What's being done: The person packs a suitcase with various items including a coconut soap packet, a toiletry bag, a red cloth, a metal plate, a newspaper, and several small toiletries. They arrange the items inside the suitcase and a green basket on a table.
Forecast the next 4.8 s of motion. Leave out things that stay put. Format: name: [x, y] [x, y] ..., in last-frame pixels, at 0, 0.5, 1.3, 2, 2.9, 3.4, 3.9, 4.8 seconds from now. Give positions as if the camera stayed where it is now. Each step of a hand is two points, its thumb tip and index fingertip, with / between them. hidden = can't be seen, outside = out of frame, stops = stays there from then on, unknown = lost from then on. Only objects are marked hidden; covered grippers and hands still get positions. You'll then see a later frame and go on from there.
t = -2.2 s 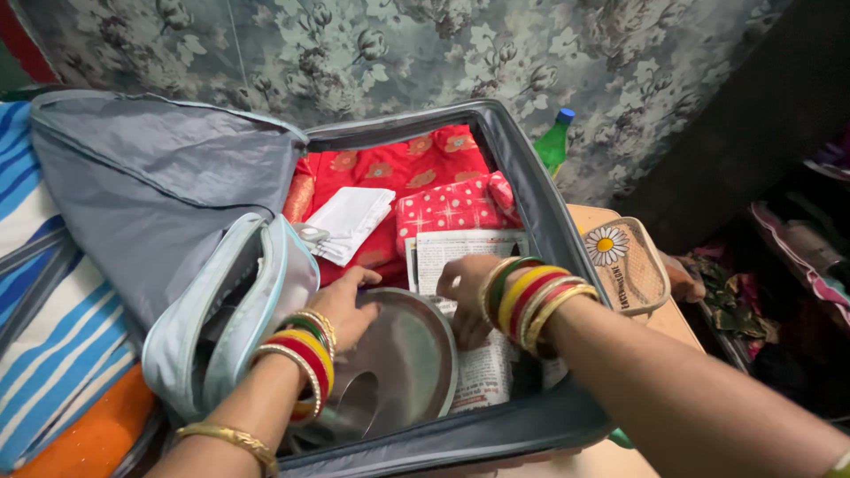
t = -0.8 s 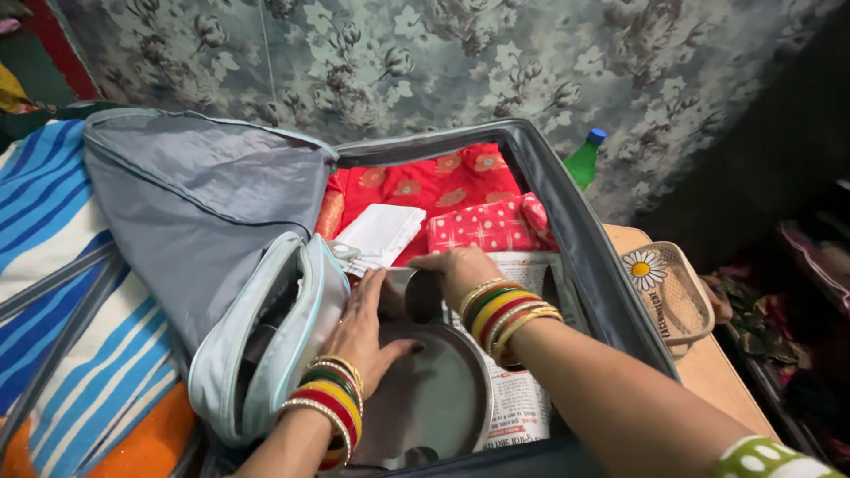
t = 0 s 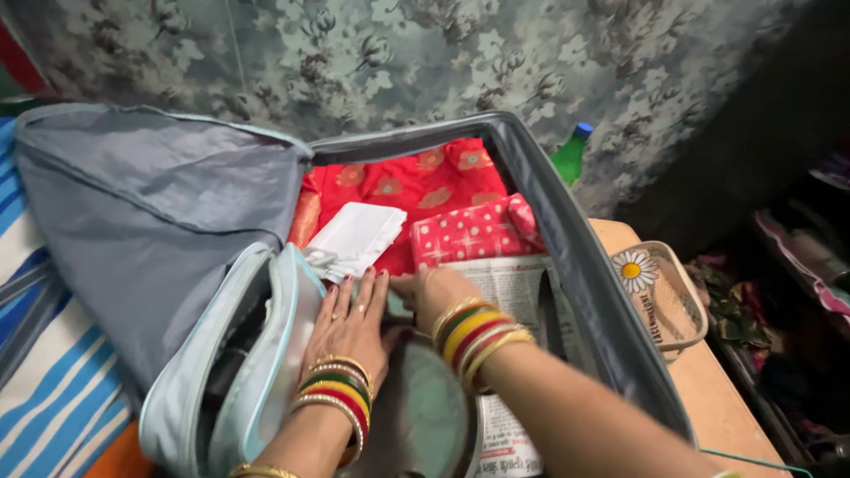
steel tumbler: [397, 305] [388, 304] [373, 301] stops
beige mesh pouch with daisy: [656, 296] [656, 296] [670, 291] [695, 298] [686, 297] [704, 303] [709, 308] [699, 302]
yellow tube with orange cap: hidden hidden [692, 358] hidden [649, 353] [677, 346] [709, 294] [709, 310]
aluminium foil roll: hidden hidden hidden [546, 357] [546, 357] [546, 357] [546, 357] [563, 348]
left hand: [397, 332]/[381, 272] [429, 290]/[405, 224] [686, 318]/[658, 258] [678, 280]/[686, 271] [649, 367]/[610, 309] [667, 358]/[644, 343] [675, 291]/[668, 287] [580, 331]/[569, 315]
right hand: [415, 305]/[391, 280] [434, 255]/[434, 237] [653, 289]/[659, 268] [681, 331]/[684, 325] [676, 333]/[666, 275] [697, 314]/[701, 291] [718, 299]/[687, 281] [622, 319]/[603, 292]

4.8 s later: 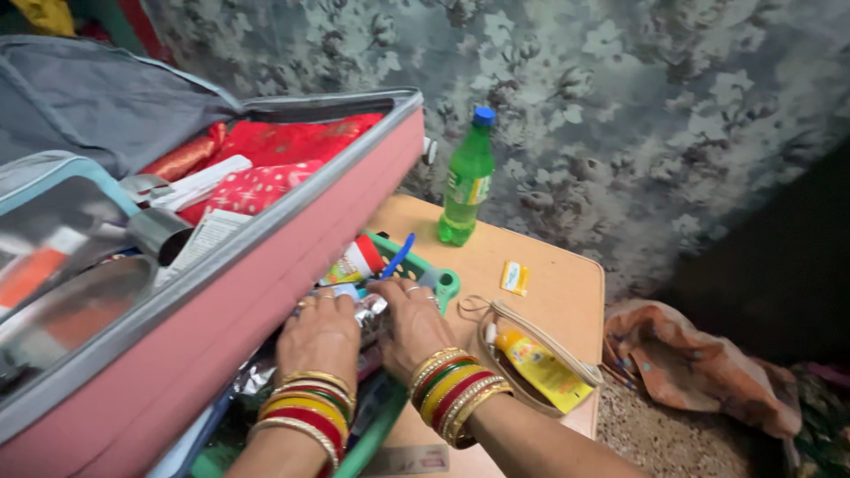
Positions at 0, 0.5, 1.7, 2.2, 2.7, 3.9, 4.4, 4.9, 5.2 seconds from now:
aluminium foil roll: [325, 339] [328, 336] [163, 163] [238, 203] [239, 234] [214, 244] stops
black jar with teal label: [316, 410] [316, 410] [316, 410] [316, 410] [316, 410] [316, 410] [331, 422] [382, 359] [453, 425]
left hand: [343, 324]/[340, 303] [345, 343]/[347, 308] [115, 137]/[45, 107] [210, 265]/[163, 180] [230, 283]/[210, 202] [282, 276]/[289, 194] [310, 345]/[321, 292] [344, 345]/[339, 320] [380, 384]/[373, 367]
right hand: [389, 327]/[368, 284] [388, 316]/[402, 284] [120, 139]/[154, 133] [221, 214]/[259, 164] [250, 260]/[296, 228] [307, 329]/[318, 304] [333, 440]/[320, 379] [385, 353]/[386, 298] [450, 395]/[448, 366]

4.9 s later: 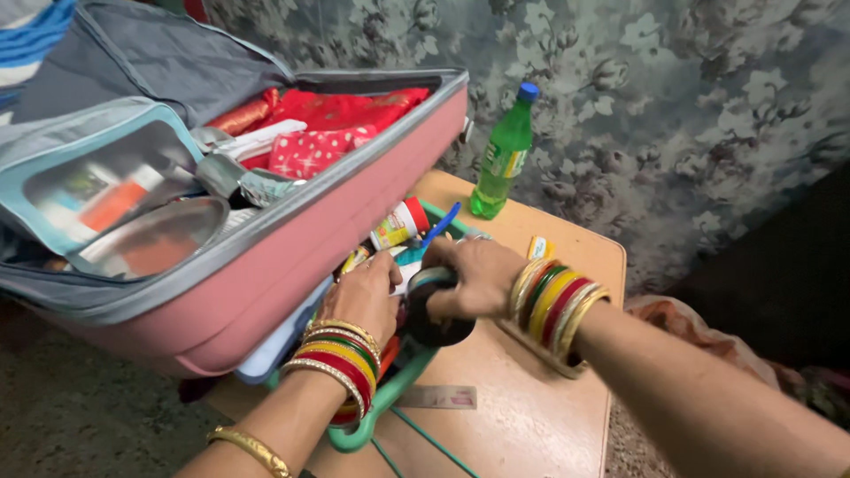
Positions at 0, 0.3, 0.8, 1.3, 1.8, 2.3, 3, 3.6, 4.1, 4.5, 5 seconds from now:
black jar with teal label: [438, 305] [491, 373] [541, 404] stops
green plastic basket: [379, 319] [379, 319] [379, 319] [394, 320] [395, 332] [401, 344] [410, 362] [410, 362] [410, 362] [407, 364] [430, 359]
left hand: [393, 298]/[390, 275] [419, 340]/[411, 325] [412, 345]/[412, 323] [440, 364]/[432, 339] [441, 371]/[435, 351] [466, 398]/[455, 374] [402, 345]/[412, 332] [426, 355]/[419, 331] [439, 378]/[442, 351] [419, 377]/[443, 347] [418, 296]/[420, 298]
right hand: [432, 307]/[432, 261] [483, 354]/[478, 331] [459, 312]/[444, 306] [469, 344]/[457, 346] [464, 357]/[462, 355] [490, 374]/[483, 368] [450, 354]/[428, 347] [474, 322]/[478, 307] [474, 431]/[491, 392] [463, 428]/[496, 335] [476, 381]/[490, 290]

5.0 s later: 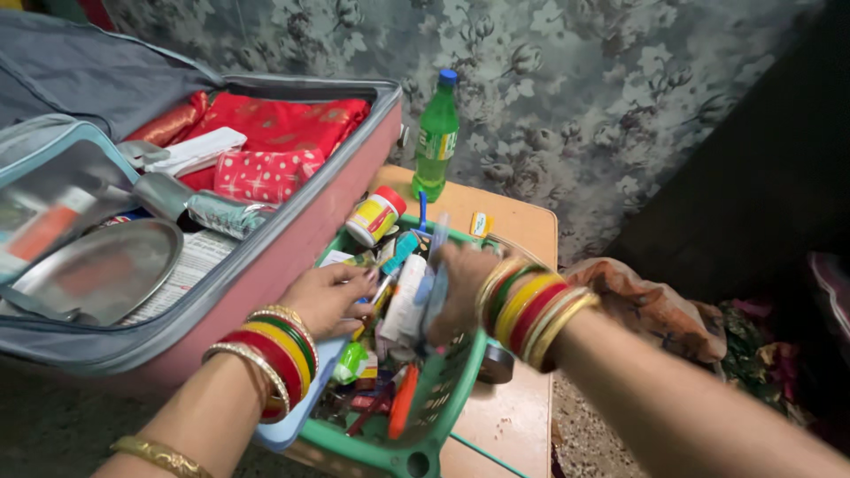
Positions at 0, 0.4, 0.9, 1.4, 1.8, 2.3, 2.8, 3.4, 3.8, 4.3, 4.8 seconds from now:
beige mesh pouch with daisy: [511, 255] [511, 255] [511, 255] [511, 255] [511, 255] [511, 255] [511, 255] [544, 280] [585, 269] [532, 206] [461, 236]
yellow tube with orange cap: [532, 291] [532, 291] [532, 291] [532, 291] [532, 291] [532, 291] [532, 291] [544, 284] [579, 264] [534, 203] [461, 246]
blue soap packet: [361, 295] [357, 259] [339, 280] [336, 279] [344, 274] [338, 179] [449, 269] [464, 268] [452, 240] [428, 222] [393, 240]
bright green soap packet: [351, 361] [351, 361] [357, 352] [364, 342] [398, 296] [362, 187] [446, 207] [464, 213] [448, 180] [419, 161] [399, 177]
left hand: [374, 276]/[378, 278] [371, 257]/[371, 253] [355, 281]/[335, 284] [349, 280]/[328, 281] [348, 275]/[335, 271] [393, 186]/[379, 207] [463, 207]/[409, 225] [473, 217]/[438, 228] [454, 184]/[438, 182] [429, 169]/[399, 182] [414, 190]/[381, 191]
right hand: [436, 344]/[442, 261] [388, 307]/[393, 210] [353, 373]/[383, 340] [346, 364]/[379, 339] [414, 265]/[428, 269] [392, 164]/[386, 150] [464, 196]/[463, 195] [554, 233]/[562, 235] [573, 191]/[577, 198] [567, 149]/[561, 142] [479, 181]/[478, 188]

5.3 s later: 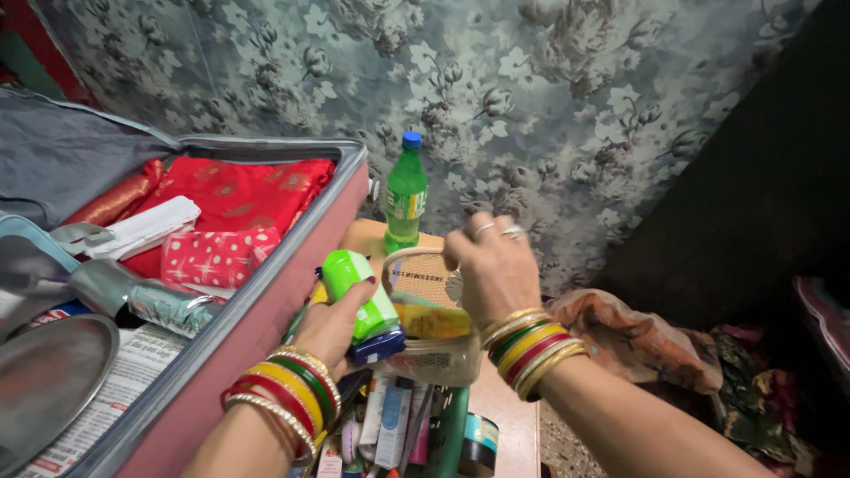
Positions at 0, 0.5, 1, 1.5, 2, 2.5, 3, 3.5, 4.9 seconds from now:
beige mesh pouch with daisy: [432, 316] [439, 315] [432, 315] [467, 296] stops
yellow tube with orange cap: [430, 321] [417, 330] [402, 324] [419, 440] stops
blue soap packet: [372, 343] [377, 365] [326, 345] [292, 308] [161, 201] [154, 218] [190, 131] [257, 176] [292, 197]
bright green soap packet: [360, 295] [355, 322] [309, 294] [270, 255] [220, 192] [183, 190] [249, 119] [300, 171] [327, 148]
left hand: [370, 283]/[372, 290] [359, 305]/[371, 313] [315, 276]/[329, 280] [294, 242]/[321, 235] [191, 208]/[211, 199] [206, 200]/[197, 211] [198, 173]/[210, 166] [284, 198]/[283, 194] [302, 206]/[304, 196]
right hand: [457, 267]/[456, 259] [449, 323]/[445, 313] [429, 330]/[425, 311] [293, 240]/[313, 227] [215, 187]/[222, 196] [179, 197]/[189, 200] [235, 119]/[260, 123] [290, 166]/[324, 183] [339, 154]/[367, 131]

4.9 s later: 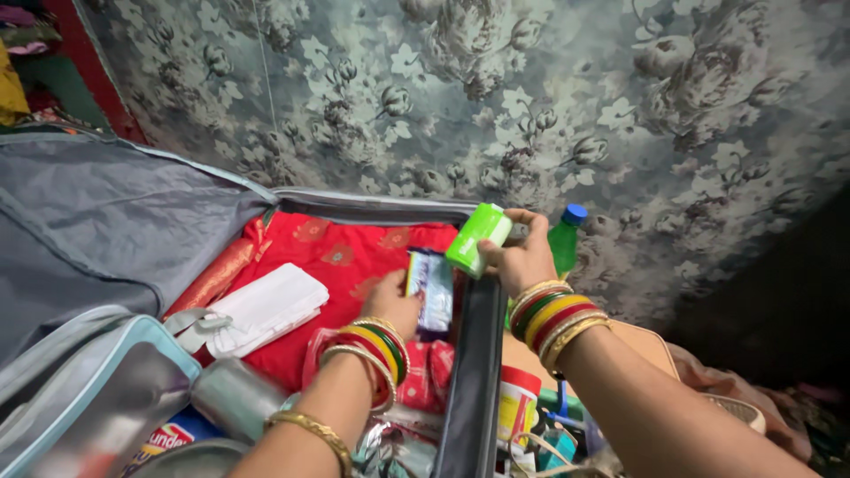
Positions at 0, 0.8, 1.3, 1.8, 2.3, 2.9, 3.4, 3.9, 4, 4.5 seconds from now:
blue soap packet: [429, 292] outside outside hidden hidden outside outside outside outside hidden
bright green soap packet: [478, 239] outside outside outside outside stops
light blue oblong case: outside outside outside outside outside outside outside [507, 291] [492, 278] [456, 243]
left hand: [422, 292]/[417, 277] outside outside outside/[309, 476] outside outside outside [387, 375]/[364, 337] [386, 349]/[362, 311] [406, 302]/[414, 254]
right hand: [483, 242]/[510, 215] outside/[319, 456] outside outside/[345, 455] outside/[353, 467] outside outside [520, 342]/[522, 266] [484, 320]/[505, 225] [438, 300]/[455, 241]

